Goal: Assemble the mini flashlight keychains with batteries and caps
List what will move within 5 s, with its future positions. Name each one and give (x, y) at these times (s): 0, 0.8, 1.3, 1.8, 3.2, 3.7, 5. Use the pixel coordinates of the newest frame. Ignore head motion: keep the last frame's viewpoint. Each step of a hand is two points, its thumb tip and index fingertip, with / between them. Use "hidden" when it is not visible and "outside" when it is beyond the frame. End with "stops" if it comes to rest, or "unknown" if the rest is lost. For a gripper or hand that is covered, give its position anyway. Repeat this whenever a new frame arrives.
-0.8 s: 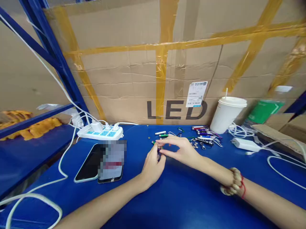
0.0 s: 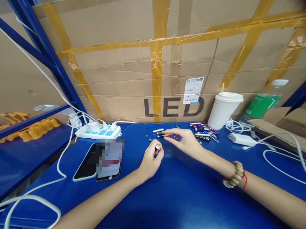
purple mini flashlight body: (157, 150) (163, 151) (168, 152) (170, 154) (169, 152) (171, 156) (174, 163)
small silver flashlight cap: hidden (190, 149) (188, 152) (182, 154) (176, 156) (176, 160) (178, 163)
left hand: (163, 148)/(161, 152) (166, 150)/(166, 154) (170, 153)/(173, 156) (170, 155)/(174, 156) (169, 154)/(173, 154) (170, 156)/(174, 158) (176, 165)/(179, 165)
right hand: (166, 138)/(162, 133) (189, 145)/(187, 143) (188, 150)/(188, 153) (183, 152)/(182, 153) (179, 159)/(174, 158) (177, 165)/(174, 161) (177, 165)/(179, 168)

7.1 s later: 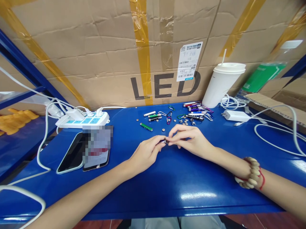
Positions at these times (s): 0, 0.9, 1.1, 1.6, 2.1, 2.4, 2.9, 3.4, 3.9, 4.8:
purple mini flashlight body: (162, 141) (163, 147) (164, 146) (161, 143) (161, 143) (161, 141) (163, 146) (163, 148) (160, 145) (160, 141)
small silver flashlight cap: (166, 141) (168, 147) (168, 146) (167, 143) (166, 141) (165, 140) (167, 145) (168, 149) (165, 144) (165, 140)
left hand: (163, 143)/(169, 142) (164, 149)/(165, 151) (164, 147)/(165, 150) (164, 144)/(167, 141) (164, 144)/(168, 139) (162, 143)/(167, 137) (164, 146)/(170, 146) (165, 150)/(169, 149) (164, 146)/(163, 147) (163, 142)/(166, 140)
right hand: (170, 142)/(166, 145) (168, 146)/(171, 151) (168, 146)/(172, 150) (165, 144)/(173, 147) (165, 141)/(174, 145) (166, 141)/(170, 140) (170, 146)/(171, 152) (166, 149)/(176, 153) (164, 146)/(172, 147) (166, 140)/(168, 142)

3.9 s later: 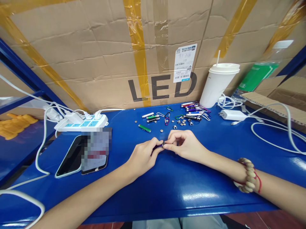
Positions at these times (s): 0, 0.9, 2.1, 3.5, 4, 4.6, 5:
left hand: (162, 148)/(161, 148) (161, 143)/(164, 142) (162, 146)/(169, 148) (163, 150)/(167, 146) (164, 149)/(167, 142) (161, 146)/(164, 143) (160, 144)/(163, 141)
right hand: (162, 147)/(169, 148) (163, 141)/(166, 143) (169, 145)/(168, 150) (163, 150)/(173, 152) (163, 146)/(172, 150) (164, 145)/(168, 146) (165, 143)/(162, 141)

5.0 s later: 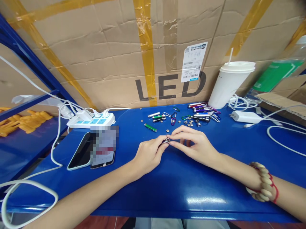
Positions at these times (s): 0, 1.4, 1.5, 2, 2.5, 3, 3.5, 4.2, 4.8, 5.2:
purple mini flashlight body: (164, 142) (168, 146) (168, 148) (167, 146) (165, 143) (165, 141) (167, 142) (164, 141) (164, 142) (167, 145)
small silver flashlight cap: (168, 140) (172, 145) (171, 147) (170, 146) (169, 142) (169, 138) (171, 141) (167, 139) (167, 141) (170, 145)
left hand: (166, 143)/(169, 141) (168, 148)/(173, 148) (168, 149)/(174, 149) (167, 147)/(173, 145) (167, 145)/(171, 141) (167, 143)/(170, 139) (168, 145)/(174, 140) (163, 142)/(170, 138) (163, 142)/(168, 145) (166, 147)/(169, 150)
right hand: (172, 143)/(168, 140) (173, 146)/(174, 151) (173, 147)/(174, 153) (169, 149)/(178, 152) (169, 144)/(173, 145) (171, 140)/(173, 142) (170, 143)/(174, 141) (171, 142)/(166, 139) (170, 142)/(166, 139) (171, 146)/(172, 150)

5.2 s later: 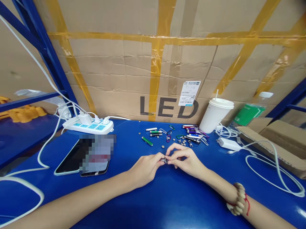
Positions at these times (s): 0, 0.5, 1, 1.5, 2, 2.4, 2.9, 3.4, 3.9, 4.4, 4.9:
purple mini flashlight body: (163, 160) (162, 162) (161, 159) (161, 158) (158, 156) (157, 155) (153, 151) stops
small silver flashlight cap: (166, 160) (166, 162) (165, 159) (165, 159) (163, 156) (161, 153) (157, 148) stops
purple carabiner clip with end cap: (169, 135) (169, 135) (169, 135) (169, 135) (169, 135) (169, 135) (169, 145) (169, 155) stops
left hand: (161, 161)/(164, 165) (163, 163)/(162, 166) (162, 160)/(163, 161) (162, 160)/(165, 158) (160, 157)/(162, 156) (159, 154)/(163, 153) (158, 149)/(157, 157) (160, 152)/(156, 156) (160, 154)/(156, 157) (158, 157)/(156, 157) (156, 155)/(155, 156)
right hand: (166, 161)/(167, 165) (165, 162)/(173, 168) (166, 160)/(170, 164) (166, 161)/(168, 163) (168, 160)/(164, 154) (168, 149)/(166, 140) (168, 151)/(171, 152) (171, 155)/(169, 156) (165, 159)/(165, 155) (167, 153)/(163, 151) (169, 157)/(168, 159)

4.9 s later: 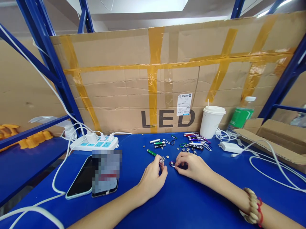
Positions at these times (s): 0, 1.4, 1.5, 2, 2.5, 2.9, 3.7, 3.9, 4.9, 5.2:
purple mini flashlight body: (161, 163) (163, 168) (163, 168) (166, 165) (169, 165) (168, 164) (165, 165) (166, 165) (162, 162) (162, 163)
small silver flashlight cap: (162, 160) (165, 164) (165, 163) (169, 163) hidden hidden hidden hidden (173, 168) (173, 168)
purple carabiner clip with end cap: (175, 165) (174, 169) (174, 169) (173, 157) (172, 161) (171, 159) (175, 162) (176, 162) (184, 157) (181, 159)
left hand: (164, 166)/(163, 167) (169, 164)/(167, 172) (170, 164)/(168, 172) (170, 167)/(171, 165) (172, 169)/(175, 172) (171, 165)/(171, 174) (171, 166)/(170, 163) (171, 166)/(171, 165) (168, 161)/(168, 162) (168, 161)/(169, 162)
right hand: (177, 167)/(176, 170) (172, 170)/(168, 166) (172, 170)/(168, 167) (178, 161)/(170, 154) (176, 165)/(168, 159) (175, 164)/(167, 158) (172, 165)/(169, 161) (172, 167)/(171, 162) (179, 153)/(175, 155) (177, 159)/(171, 156)

